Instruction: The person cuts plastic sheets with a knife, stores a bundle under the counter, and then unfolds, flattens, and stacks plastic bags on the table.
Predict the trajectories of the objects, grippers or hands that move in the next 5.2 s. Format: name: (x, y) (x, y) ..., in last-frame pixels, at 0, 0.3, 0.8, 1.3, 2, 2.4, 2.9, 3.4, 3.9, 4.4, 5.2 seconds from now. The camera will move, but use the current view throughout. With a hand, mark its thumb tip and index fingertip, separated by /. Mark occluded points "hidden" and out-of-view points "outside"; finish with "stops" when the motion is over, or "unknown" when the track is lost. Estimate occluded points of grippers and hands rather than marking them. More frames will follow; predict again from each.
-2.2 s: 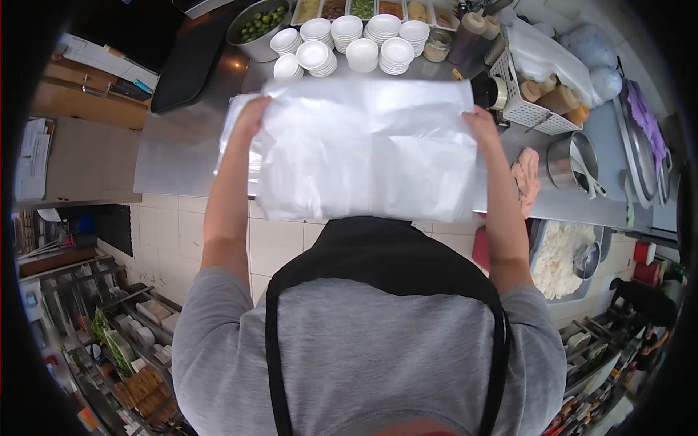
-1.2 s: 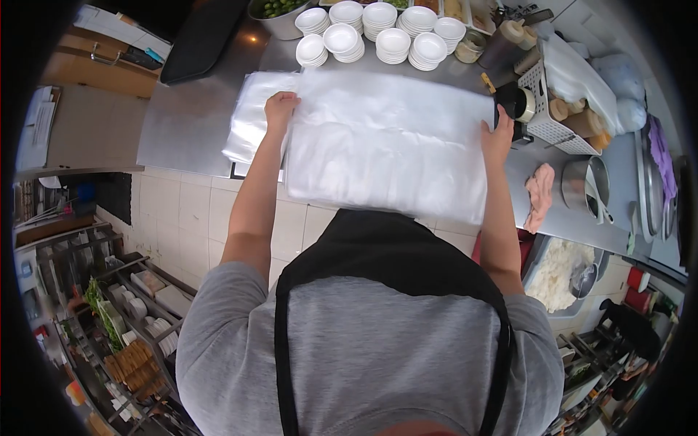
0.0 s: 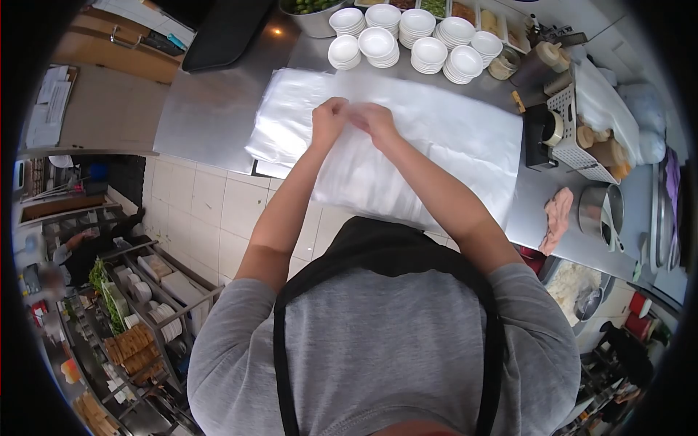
left hand: (348, 105)/(346, 101) (343, 102)/(340, 99) (350, 108)/(346, 102) (346, 103)/(344, 104) (337, 107)/(342, 107) (326, 103)/(324, 102) (329, 103)/(326, 102) (331, 134)/(315, 119) (384, 142)/(373, 129) (369, 139)/(359, 113) (361, 151)/(346, 124)
right hand: (358, 104)/(353, 103) (357, 102)/(352, 103) (355, 99)/(351, 101) (359, 99)/(355, 100) (350, 109)/(351, 110) (401, 113)/(401, 116) (513, 157)/(509, 158) (503, 189)/(516, 177) (421, 145)/(426, 131) (474, 155)/(485, 136) (513, 180)/(526, 164)

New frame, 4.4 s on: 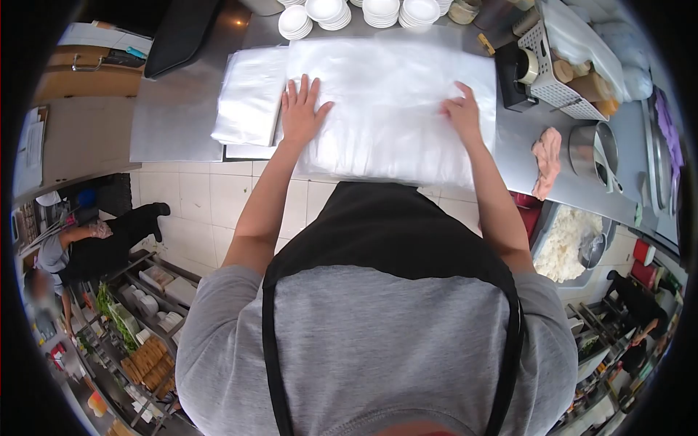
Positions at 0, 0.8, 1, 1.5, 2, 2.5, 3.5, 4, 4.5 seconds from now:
translucent plastic sheet bundle: (581, 44) (581, 44) (581, 44) (581, 44) (581, 44) (575, 39) (580, 1) outside outside
left hand: (331, 101)/(316, 77) (324, 114)/(304, 90) unknown
right hand: (445, 100)/(454, 80) (492, 122)/(504, 105) (494, 123)/(502, 104) (395, 91)/(409, 67) (467, 106)/(495, 94) (617, 71)/(624, 67) unknown

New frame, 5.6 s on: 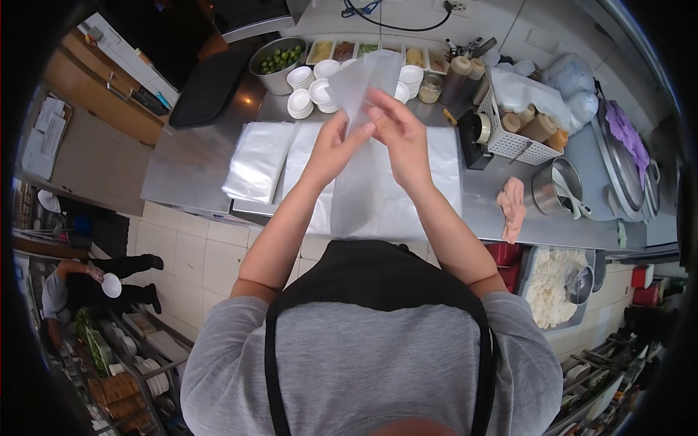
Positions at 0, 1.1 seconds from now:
translucent plastic sheet bundle: (362, 120) (320, 134)
left hand: (363, 115)/(369, 104) (247, 135)/(264, 106)
right hand: (375, 105)/(369, 97) (469, 127)/(485, 99)

